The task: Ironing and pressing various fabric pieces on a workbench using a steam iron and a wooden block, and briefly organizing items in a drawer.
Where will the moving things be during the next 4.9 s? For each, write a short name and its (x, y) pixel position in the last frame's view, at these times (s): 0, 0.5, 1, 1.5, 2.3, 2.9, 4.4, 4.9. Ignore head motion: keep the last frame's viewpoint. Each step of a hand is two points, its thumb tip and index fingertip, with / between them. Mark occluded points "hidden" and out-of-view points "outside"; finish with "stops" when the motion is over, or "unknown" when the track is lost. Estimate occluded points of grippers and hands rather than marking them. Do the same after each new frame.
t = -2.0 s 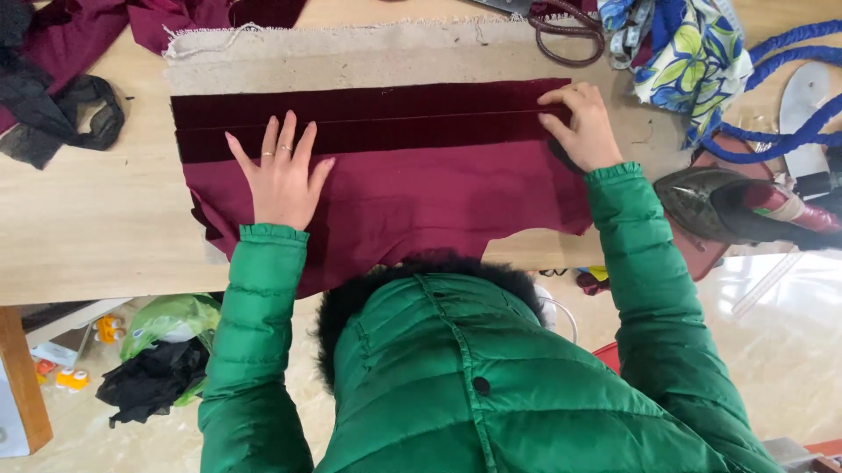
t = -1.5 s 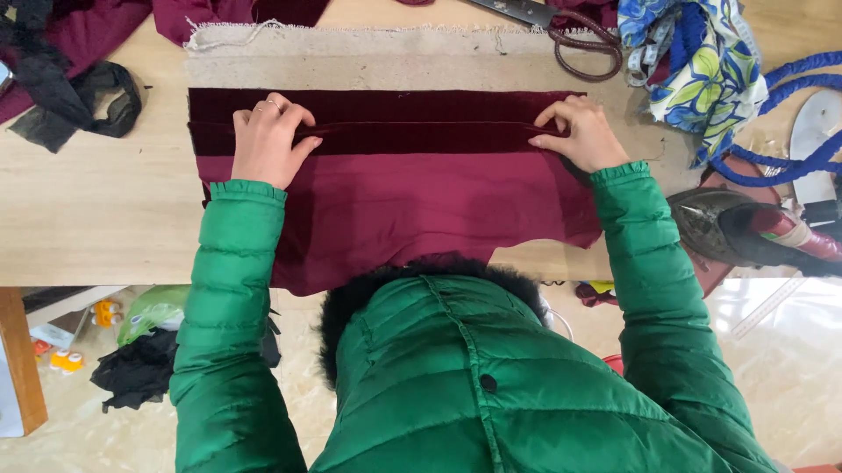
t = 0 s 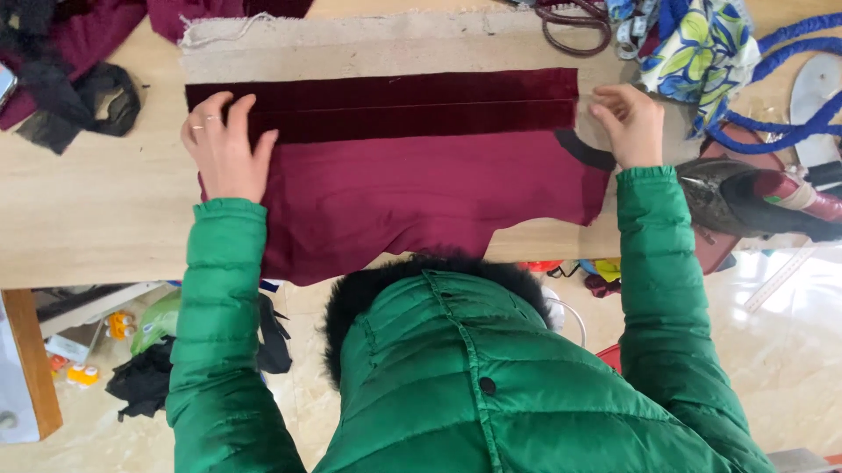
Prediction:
burgundy velvet garment panel: (401, 181) (388, 175) (395, 187) (389, 192) (416, 257) stops
wooden drawer of papers: hidden hidden hidden hidden (581, 183) (633, 208) (626, 292) (620, 280)
folded newspaper: hidden hidden hidden hidden hidden hidden (605, 258) (657, 251)
left hand: (271, 133)/(250, 99) (541, 155)/(552, 100) (557, 152)/(568, 101) (573, 178)/(580, 127) (521, 356)/(520, 327) (528, 354)/(538, 324) (506, 338)/(502, 321) (504, 335)/(495, 316)
right hand: (591, 105)/(594, 93) (549, 257)/(545, 252) (618, 212)/(613, 208) (644, 233)/(640, 224) (560, 191)/(562, 181) (623, 261)/(627, 256) (650, 278)/(667, 281) (682, 261)/(692, 263)

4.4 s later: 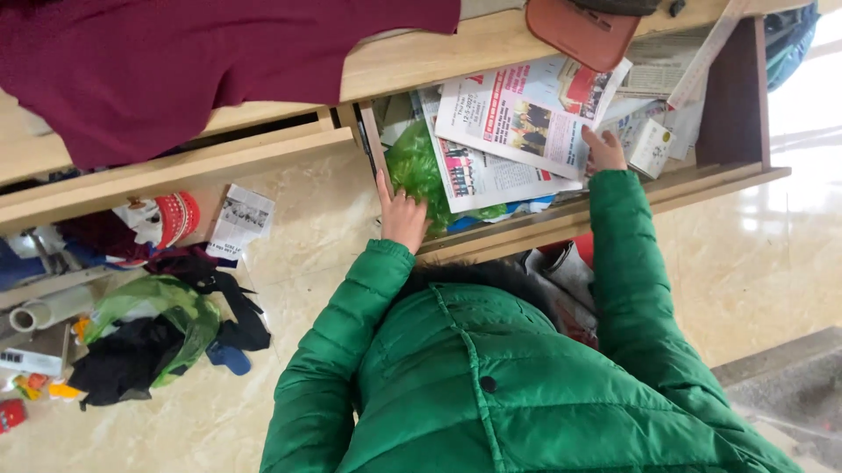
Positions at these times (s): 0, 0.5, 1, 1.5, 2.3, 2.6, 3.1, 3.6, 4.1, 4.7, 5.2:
wooden pressing block: hidden hidden hidden hidden hidden hidden hidden hidden hidden (9, 211) outside
wooden drawer of papers: (572, 164) (561, 151) (566, 150) (570, 145) (552, 119) (549, 101) (536, 77) stops
wooden drawer of bags and scraps: (171, 171) (171, 171) (171, 171) (171, 171) (171, 171) (171, 171) (90, 212) (115, 280) (139, 306) (125, 285) (123, 242)
folded newspaper: (526, 116) (583, 97) (549, 114) (522, 92) (517, 106) hidden hidden hidden hidden hidden hidden
left hand: (432, 220)/(423, 202) (426, 215)/(412, 197) (429, 212)/(414, 185) (427, 214)/(409, 179) (347, 182)/(358, 185) (344, 179)/(338, 172) (216, 203)/(166, 193) (238, 299)/(190, 289) (248, 330)/(204, 321) (117, 259)/(82, 252) (48, 184)/(24, 164)
right hand: (579, 125)/(605, 131) (613, 102)/(629, 106) (593, 127)/(617, 126) (588, 47)/(601, 30) (446, 177)/(430, 152) (346, 184)/(321, 154) (318, 184)/(310, 161) (339, 271)/(340, 257) (352, 300)/(353, 287) (289, 321)/(280, 303) (291, 294)/(276, 272)

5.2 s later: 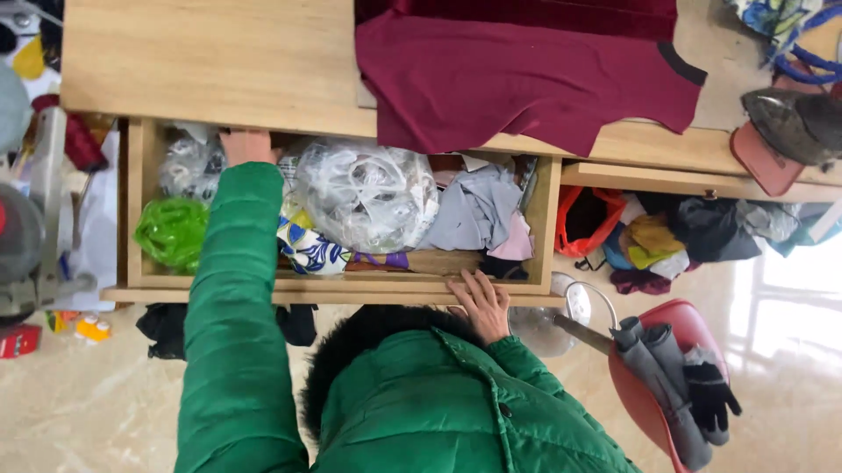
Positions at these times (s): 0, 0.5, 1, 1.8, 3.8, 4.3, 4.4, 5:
blue floral pressing cloth: (776, 16) (776, 16) (776, 16) hidden outside outside outside outside
wooden pressing block: (266, 160) (248, 156) (225, 169) (400, 68) (646, 97) stops
wooden drawer of bags and scraps: (342, 217) (343, 215) (343, 200) (347, 165) hidden hidden hidden hidden
left hand: (274, 147)/(266, 125) (253, 183)/(215, 140) (220, 210)/(174, 171) (364, 156)/(322, 100) outside unknown
right hand: (449, 305)/(448, 283) (445, 284)/(448, 257) (450, 262)/(454, 231) (457, 187)/(464, 173) outside outside outside (760, 30)/(755, 16)

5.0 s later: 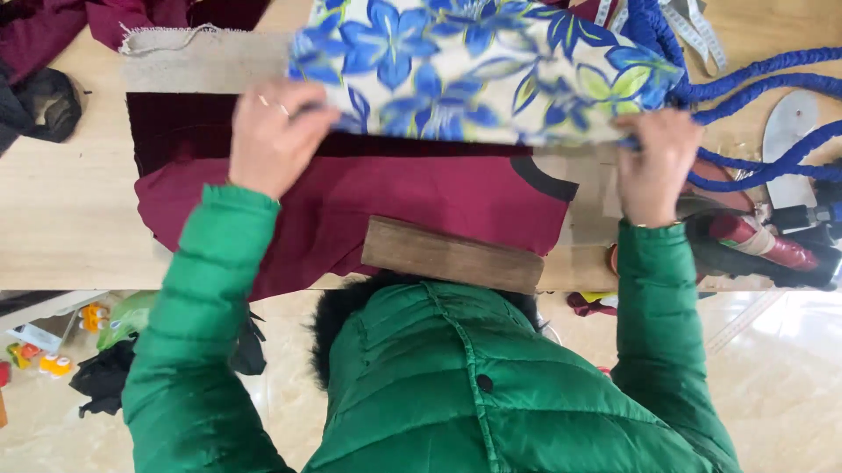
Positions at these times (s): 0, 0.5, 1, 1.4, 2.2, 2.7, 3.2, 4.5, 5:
blue floral pressing cloth: (474, 72) (442, 92) stops
wooden pressing block: (454, 256) (454, 256) (447, 259) (449, 256) (448, 254) (450, 255) (448, 253) (413, 158) (480, 125)
steam iron: (750, 247) (709, 240) (678, 229) (462, 145) (502, 137) (450, 136) (410, 131) (608, 207) (687, 248)
left hand: (333, 110)/(332, 112) (395, 244)/(394, 219) (432, 282)/(460, 232) (434, 276)/(460, 231) (430, 260)/(457, 226) (438, 279)/(457, 225) (445, 283)/(456, 224) (410, 202)/(392, 131) (472, 164)/(477, 96)
right hand: (632, 138)/(622, 124) (683, 265)/(747, 195) (689, 224)/(727, 188) (473, 151)/(508, 113) (493, 140)/(533, 107) (438, 141)/(476, 105) (399, 141)/(433, 91) (595, 201)/(605, 192) (712, 234)/(713, 248)

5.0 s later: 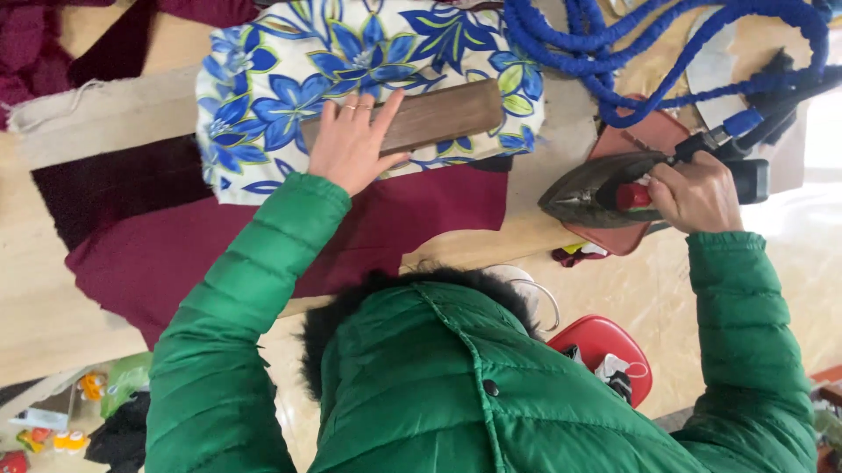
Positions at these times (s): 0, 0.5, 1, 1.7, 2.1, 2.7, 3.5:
burgundy velvet garment panel: (342, 236) (342, 236) (342, 236) (342, 236) (342, 236) (301, 224) (313, 243)
blue floral pressing cloth: (371, 85) (371, 85) (371, 85) (355, 98) (464, 45) (410, 57) (410, 57)
wooden pressing block: (405, 121) (401, 124) (357, 132) outside outside outside outside
steam iron: (638, 192) (639, 187) (582, 228) stops
left hand: (412, 158)/(398, 91) (408, 159)/(394, 90) (368, 162)/(346, 93) (34, 319)/outside (40, 311)/outside (191, 191)/(166, 171) (182, 254)/(183, 251)
right hand: (657, 174)/(661, 187) (665, 169)/(670, 185) (533, 120)/(530, 82) (255, 65)/(247, 67) (375, 47)/(362, 36) (421, 135)/(415, 118) (470, 179)/(467, 178)

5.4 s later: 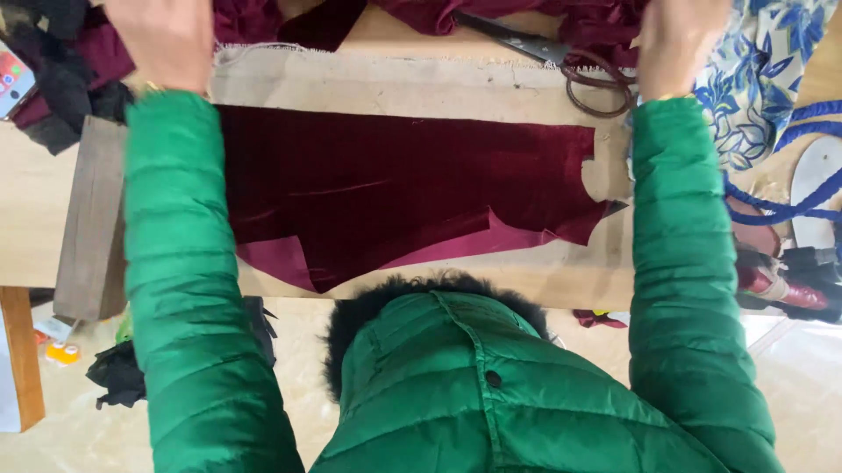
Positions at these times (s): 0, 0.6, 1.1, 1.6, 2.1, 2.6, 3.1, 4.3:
burgundy velvet garment panel: (395, 184) (395, 184) (410, 181) (455, 63) (439, 130) (435, 129) stops

